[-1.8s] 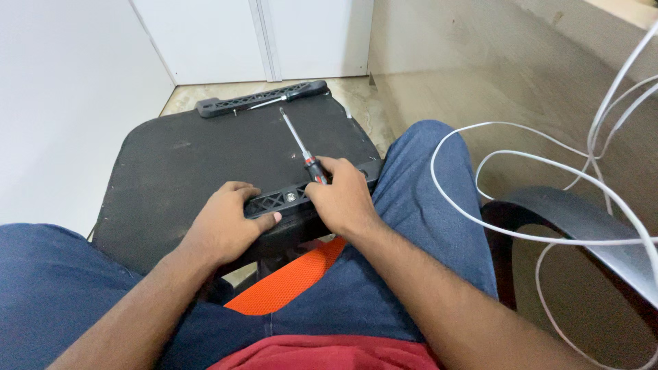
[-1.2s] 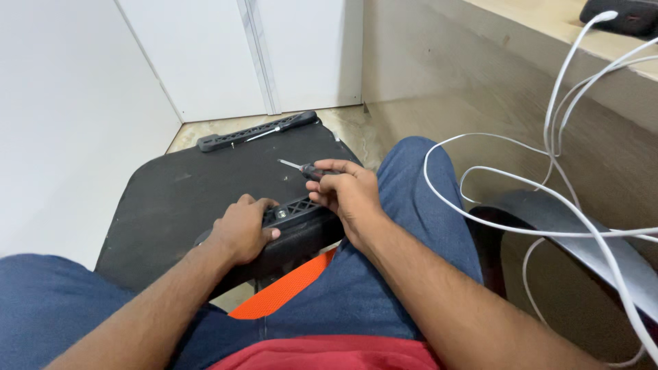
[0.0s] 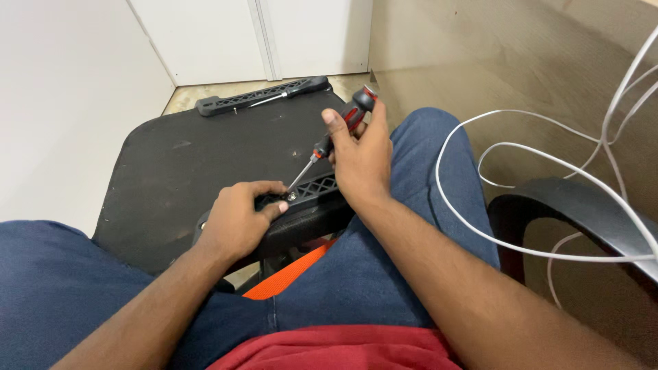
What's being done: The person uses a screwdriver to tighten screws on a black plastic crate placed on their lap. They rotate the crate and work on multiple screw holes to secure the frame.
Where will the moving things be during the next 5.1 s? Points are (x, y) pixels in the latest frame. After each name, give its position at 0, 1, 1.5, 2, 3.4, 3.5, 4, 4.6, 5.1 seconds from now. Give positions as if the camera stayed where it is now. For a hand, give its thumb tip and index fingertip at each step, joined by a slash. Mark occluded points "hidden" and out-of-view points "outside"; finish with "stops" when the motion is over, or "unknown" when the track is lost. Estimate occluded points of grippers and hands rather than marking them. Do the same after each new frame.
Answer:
red and black screwdriver: (331, 140) (304, 129) (274, 123) (269, 124) (253, 128) (252, 128) (256, 125) (252, 139) (247, 134)
silver screw: (292, 195) (292, 195) (292, 195) (292, 195) (278, 199) (278, 198) (279, 195) (274, 196) (273, 195)
left hand: (284, 206)/(285, 187) (273, 195)/(276, 187) (268, 195)/(269, 180) (267, 198)/(269, 182) (268, 134)/(267, 128) (269, 132)/(265, 129) (267, 140)/(263, 128) (260, 151)/(266, 139) (265, 161)/(259, 149)
right hand: (327, 115)/(353, 113) (292, 164)/(291, 155) (278, 161)/(281, 151) (275, 164)/(279, 154) (222, 92)/(209, 78) (226, 90)/(209, 74) (238, 101)/(240, 63) (213, 113)/(213, 73) (237, 110)/(214, 72)

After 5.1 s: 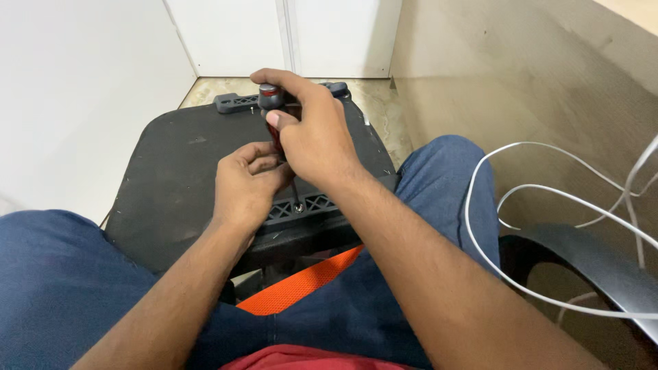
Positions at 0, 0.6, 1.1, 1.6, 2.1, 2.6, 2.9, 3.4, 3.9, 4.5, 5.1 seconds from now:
red and black screwdriver: (278, 139) (274, 130) (283, 128) (292, 131) (276, 132) (286, 126) (297, 136) (294, 142) (296, 141) (291, 146) (289, 148)
left hand: (292, 167)/(286, 153) (290, 181)/(300, 172) (292, 174)/(294, 170) (288, 171)/(294, 174) (291, 180)/(295, 171) (283, 156)/(286, 146) (302, 153)/(302, 144) (303, 167)/(304, 147) (298, 159)/(295, 140) (303, 180)/(305, 166) (295, 184)/(297, 169)
right hand: (273, 115)/(254, 73) (273, 110)/(252, 55) (275, 143)/(298, 88) (283, 160)/(298, 139) (267, 126)/(267, 62) (282, 119)/(276, 68) (278, 96)/(293, 75) (270, 98)/(276, 79) (282, 96)/(279, 75) (267, 103)/(267, 77) (263, 102)/(264, 81)

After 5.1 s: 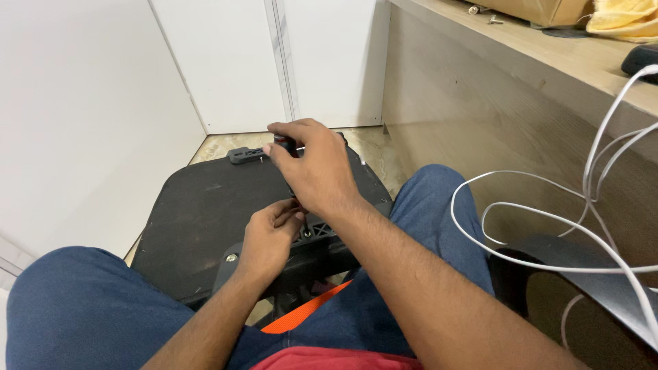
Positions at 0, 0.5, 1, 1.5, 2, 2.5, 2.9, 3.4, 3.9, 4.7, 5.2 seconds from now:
right hand: (271, 148)/(271, 132) (286, 140)/(276, 122) (287, 146)/(274, 128) (289, 148)/(283, 118) (286, 148)/(280, 137) (275, 150)/(275, 136) (272, 154)/(278, 135) (281, 142)/(272, 131) (285, 139)/(272, 128) (274, 149)/(279, 138) (267, 151)/(276, 136)

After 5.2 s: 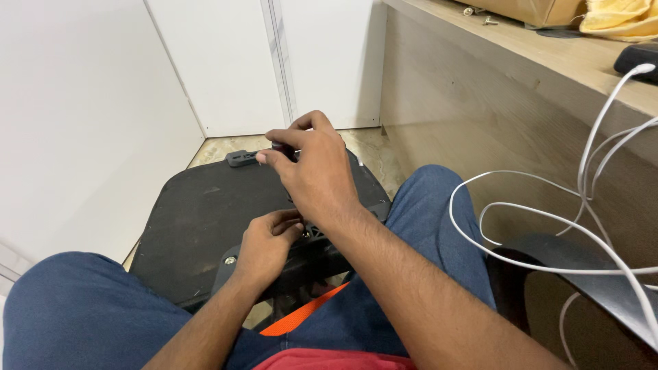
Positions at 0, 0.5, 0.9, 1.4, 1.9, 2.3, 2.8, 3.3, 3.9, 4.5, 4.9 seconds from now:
red and black screwdriver: (291, 187) (284, 174) (278, 173) (288, 175) (297, 183) (293, 179) (289, 176) (295, 170) (289, 172) (288, 171) (290, 163)
left hand: (298, 226)/(299, 214) (298, 229)/(298, 218) (299, 229)/(298, 218) (301, 227)/(301, 217) (303, 236)/(301, 222) (309, 244)/(301, 218) stops
right hand: (263, 153)/(271, 138) (261, 156)/(261, 142) (273, 147)/(263, 138) (274, 149)/(268, 143) (279, 143)/(284, 135) (295, 142)/(280, 137) (283, 143)/(273, 130) (266, 151)/(271, 146) (269, 150)/(270, 142) (275, 146)/(270, 145) (273, 143)/(267, 133)

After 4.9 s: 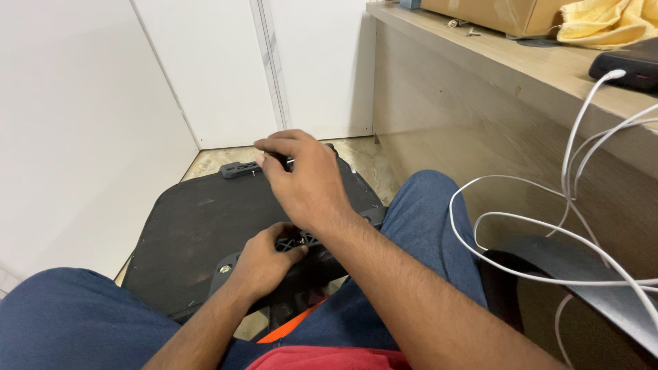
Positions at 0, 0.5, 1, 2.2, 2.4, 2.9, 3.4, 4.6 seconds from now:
right hand: (263, 155)/(258, 146) (270, 156)/(254, 151) (259, 166)/(268, 151) (262, 180)/(254, 148) (264, 180)/(261, 152) (267, 177)/(262, 146) (277, 172)/(267, 139) (272, 175)/(260, 141)

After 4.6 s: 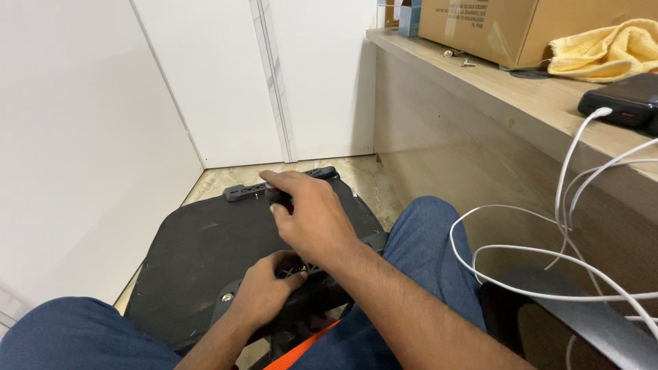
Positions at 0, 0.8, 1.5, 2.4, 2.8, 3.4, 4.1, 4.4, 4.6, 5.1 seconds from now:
red and black screwdriver: (283, 203) (280, 210) (295, 212) (295, 211) (285, 205) (280, 207) (286, 217) (292, 219) (298, 220) (295, 225)
left hand: (302, 276)/(295, 260) (303, 275)/(296, 261) (304, 276)/(294, 256) (300, 282)/(293, 260) (302, 274)/(294, 259) (300, 272)/(296, 262) (300, 272)/(294, 255) (299, 279)/(295, 257) (297, 281)/(295, 256) (297, 292)/(292, 263)
right hand: (275, 206)/(263, 173) (267, 212)/(262, 185) (287, 210)/(277, 180) (275, 204)/(278, 169) (275, 199)/(266, 160) (275, 199)/(252, 172) (296, 202)/(264, 172) (287, 197)/(269, 161) (285, 203)/(286, 165) (290, 204)/(278, 169)

